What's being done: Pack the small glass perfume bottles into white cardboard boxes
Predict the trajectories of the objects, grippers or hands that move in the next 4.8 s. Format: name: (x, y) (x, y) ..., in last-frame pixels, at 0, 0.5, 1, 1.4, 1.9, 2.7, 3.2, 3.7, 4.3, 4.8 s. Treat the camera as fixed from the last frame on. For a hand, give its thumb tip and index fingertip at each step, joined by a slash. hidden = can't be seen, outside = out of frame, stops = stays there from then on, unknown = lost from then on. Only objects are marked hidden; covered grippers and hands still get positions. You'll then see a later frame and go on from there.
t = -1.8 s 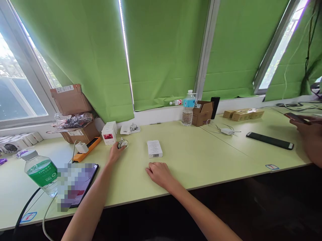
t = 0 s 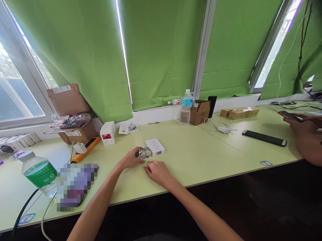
left hand: (144, 162)/(144, 150) (139, 158)/(138, 156) (137, 158)/(138, 155) (137, 157)/(138, 154) (132, 156)/(133, 154) (131, 155)/(134, 152) (132, 155)/(134, 151) (138, 158)/(140, 154) (137, 156)/(139, 155) (136, 150)/(136, 151)

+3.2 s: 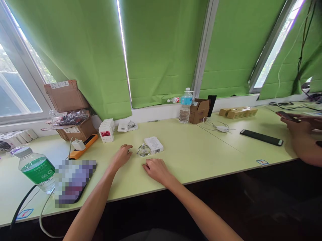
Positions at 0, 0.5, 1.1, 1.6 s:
left hand: (131, 153)/(133, 148) (137, 155)/(138, 151) (136, 153)/(138, 153) (135, 148)/(135, 149)

